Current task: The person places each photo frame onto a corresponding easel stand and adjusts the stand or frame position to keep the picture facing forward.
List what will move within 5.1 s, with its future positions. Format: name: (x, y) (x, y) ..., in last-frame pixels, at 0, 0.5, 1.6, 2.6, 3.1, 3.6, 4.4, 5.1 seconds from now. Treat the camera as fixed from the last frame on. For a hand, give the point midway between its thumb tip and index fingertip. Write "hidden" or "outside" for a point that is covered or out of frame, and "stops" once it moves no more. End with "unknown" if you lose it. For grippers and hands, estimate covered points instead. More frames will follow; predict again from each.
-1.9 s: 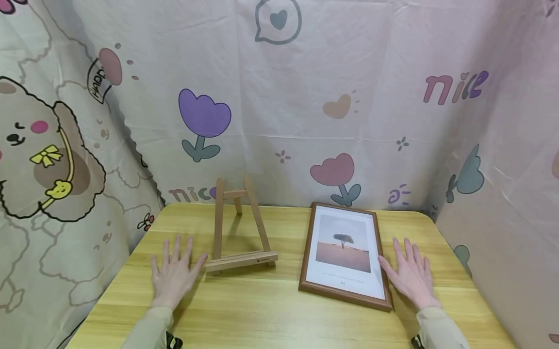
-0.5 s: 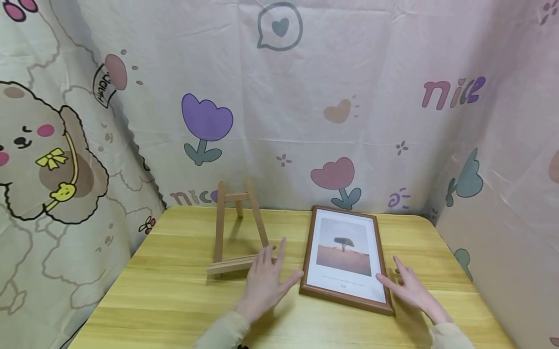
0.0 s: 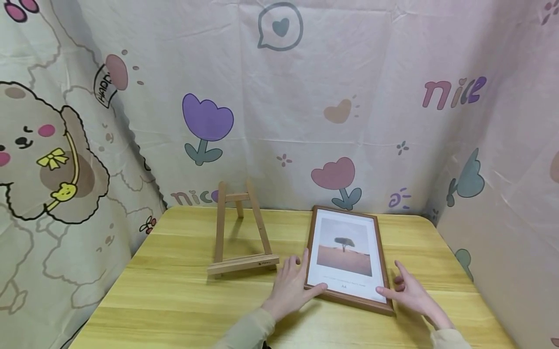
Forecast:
brown wooden photo frame with tree picture: (346, 256) (347, 256) (346, 255) (346, 255) (346, 254) (347, 251) (350, 243) (349, 235)
right hand: (385, 277) (383, 284) (374, 289) (374, 291) (375, 290) (378, 288) (382, 283) (381, 276)

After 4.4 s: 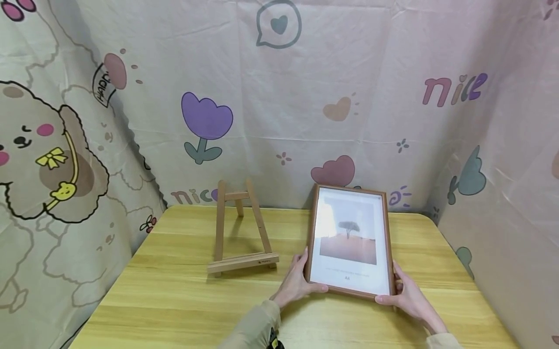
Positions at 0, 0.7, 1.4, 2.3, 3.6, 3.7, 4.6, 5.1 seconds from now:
brown wooden photo frame with tree picture: (349, 241) (349, 233) (351, 225) (345, 214) (304, 201) (300, 200) (267, 194) (249, 193)
left hand: (312, 271) (312, 264) (310, 258) (303, 251) (265, 244) (261, 244) (229, 242) (213, 241)
right hand: (381, 282) (381, 275) (382, 269) (377, 260) (337, 242) (333, 241) (303, 233) (286, 230)

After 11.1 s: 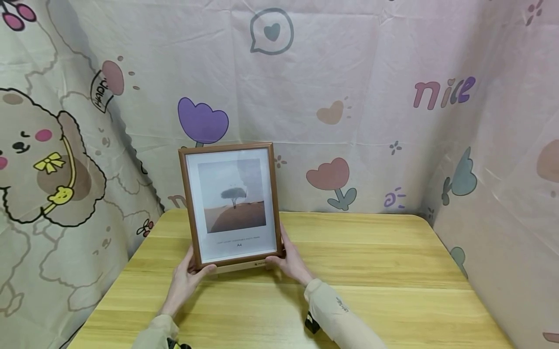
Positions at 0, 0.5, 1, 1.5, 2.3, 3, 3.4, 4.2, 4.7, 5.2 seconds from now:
brown wooden photo frame with tree picture: (233, 207) (233, 207) (236, 207) (240, 206) (245, 206) (249, 205) (254, 205) (262, 203) (267, 203) (271, 202)
small wooden easel stand: (241, 266) (241, 266) (243, 266) (246, 266) (250, 265) (254, 265) (258, 265) (265, 263) (269, 263) (273, 262)
left hand: (197, 253) (198, 253) (200, 253) (203, 252) (208, 252) (212, 252) (216, 251) (224, 249) (228, 248) (232, 247)
right hand: (268, 241) (268, 241) (270, 242) (273, 242) (278, 242) (282, 243) (286, 243) (294, 243) (298, 243) (302, 243)

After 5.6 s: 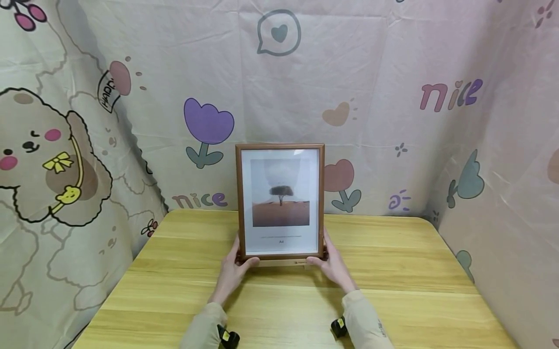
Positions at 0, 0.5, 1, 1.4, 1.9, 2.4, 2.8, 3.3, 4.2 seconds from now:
brown wooden photo frame with tree picture: (280, 203) (285, 202) (291, 201) (295, 202) (298, 202) stops
small wooden easel stand: (281, 263) (286, 262) (290, 261) (293, 262) (296, 262) stops
left hand: (241, 246) (246, 246) (251, 245) (254, 244) (257, 244) stops
right hand: (310, 244) (315, 244) (320, 245) (323, 245) (326, 245) stops

